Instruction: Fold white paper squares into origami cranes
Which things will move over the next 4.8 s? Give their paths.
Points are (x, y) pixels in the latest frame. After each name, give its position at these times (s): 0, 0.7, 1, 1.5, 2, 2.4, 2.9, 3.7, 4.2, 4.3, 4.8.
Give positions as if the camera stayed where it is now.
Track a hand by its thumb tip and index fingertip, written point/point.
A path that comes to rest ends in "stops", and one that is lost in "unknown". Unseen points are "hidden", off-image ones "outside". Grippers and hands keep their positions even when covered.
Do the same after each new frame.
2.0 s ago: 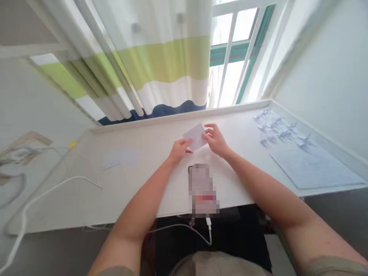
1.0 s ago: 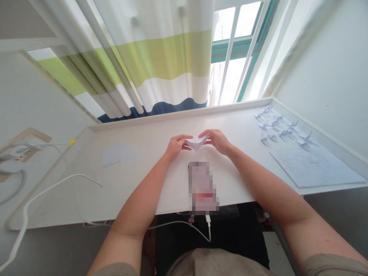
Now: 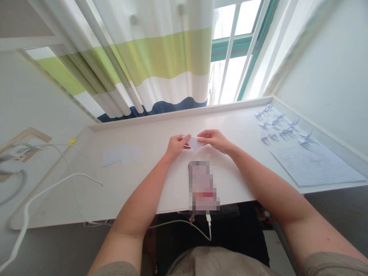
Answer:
white origami paper square: (195, 143) (197, 139) (199, 139) (202, 143) (202, 144) (203, 145) (200, 140) (199, 139) (197, 138) (197, 138) (193, 138)
left hand: (193, 134)/(191, 141) (198, 138)/(194, 139) (200, 142)/(196, 146) (201, 144)/(195, 149) (202, 146)/(196, 150) (202, 148)/(196, 151) (200, 143)/(195, 147) (201, 144)/(199, 148) (200, 142)/(199, 146) (200, 141)/(199, 146) (198, 138)/(198, 141)
right hand: (196, 140)/(197, 139) (197, 135)/(198, 139) (197, 135)/(198, 137) (199, 132)/(201, 138) (200, 131)/(202, 135) (201, 130)/(202, 134) (199, 132)/(201, 140) (198, 133)/(202, 143) (198, 133)/(202, 142) (198, 134)/(202, 143) (196, 137)/(198, 144)

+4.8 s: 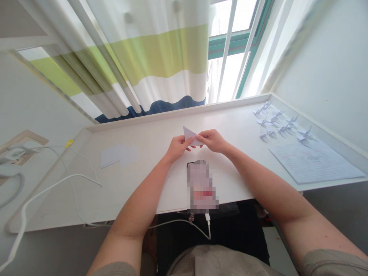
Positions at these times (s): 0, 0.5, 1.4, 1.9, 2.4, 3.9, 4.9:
white origami paper square: (191, 137) (188, 138) (191, 134) (192, 139) (196, 143) (198, 144) (200, 139)
left hand: (196, 137)/(196, 140) (193, 137)/(191, 137) (191, 138)/(191, 134) (189, 137)/(191, 139) (195, 141)/(194, 142) (197, 140)/(194, 146) (197, 141)/(195, 147)
right hand: (194, 137)/(196, 144) (193, 138)/(194, 142) (198, 133)/(195, 136) (195, 136)/(195, 138) (196, 132)/(198, 130) (199, 127)/(196, 134) (196, 133)/(197, 138)

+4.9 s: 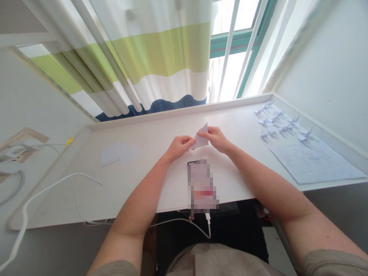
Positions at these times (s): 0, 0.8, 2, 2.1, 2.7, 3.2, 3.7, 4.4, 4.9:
white origami paper square: (201, 138) (196, 138) (199, 141) (197, 139) (195, 135) (194, 134) (191, 134) (195, 139) (197, 140)
left hand: (198, 140)/(196, 146) (194, 136)/(190, 143) (199, 139)/(194, 144) (196, 136)/(191, 142) (192, 137)/(190, 133) (198, 139)/(198, 136) (191, 131)/(191, 130) (194, 138)/(191, 134) (193, 136)/(190, 137)
right hand: (197, 132)/(198, 137) (201, 126)/(198, 137) (204, 121)/(197, 134) (202, 123)/(198, 135) (196, 132)/(196, 138) (195, 132)/(196, 136) (196, 132)/(197, 130) (197, 129)/(201, 134) (197, 130)/(196, 128)

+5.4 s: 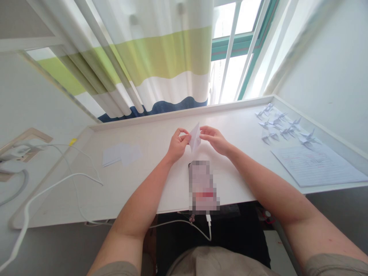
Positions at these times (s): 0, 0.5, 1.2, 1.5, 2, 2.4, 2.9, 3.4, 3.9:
left hand: (193, 134)/(187, 135) (185, 131)/(184, 131) (194, 137)/(189, 130) (193, 135)/(190, 131) (195, 140)/(192, 129) (194, 137)/(189, 132) (191, 133)/(188, 131) (186, 129)/(186, 129) (191, 133)/(187, 133)
right hand: (199, 136)/(197, 132) (202, 131)/(207, 134) (198, 135)/(196, 130) (199, 134)/(198, 129) (199, 135)/(197, 132) (196, 136)/(195, 132) (198, 132)/(196, 132) (201, 128)/(198, 130) (198, 135)/(196, 129)

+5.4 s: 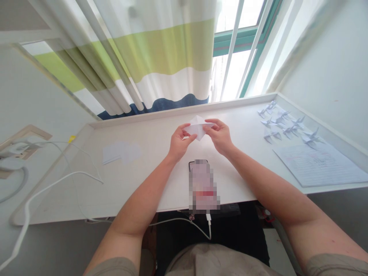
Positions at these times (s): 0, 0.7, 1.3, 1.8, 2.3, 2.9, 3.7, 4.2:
left hand: (198, 135)/(191, 125) (194, 132)/(186, 127) (196, 135)/(188, 128) (194, 134)/(192, 132) (197, 136)/(194, 129) (196, 134)/(194, 129) (194, 135)/(196, 133) (194, 135)/(195, 133)
right hand: (202, 126)/(204, 122) (200, 129)/(203, 124) (199, 130)/(203, 124) (198, 129)/(196, 127) (198, 129)/(198, 127) (201, 127)/(198, 129) (201, 127)/(197, 130) (201, 127)/(197, 132)

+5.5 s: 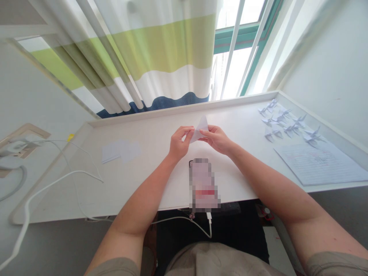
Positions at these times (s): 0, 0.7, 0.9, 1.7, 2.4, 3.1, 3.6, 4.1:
right hand: (200, 130)/(194, 131) (198, 131)/(197, 129) (198, 132)/(200, 129) (196, 134)/(198, 131) (199, 134)/(203, 123) (200, 129)/(195, 129) (199, 130)/(199, 128) (199, 130)/(200, 128)

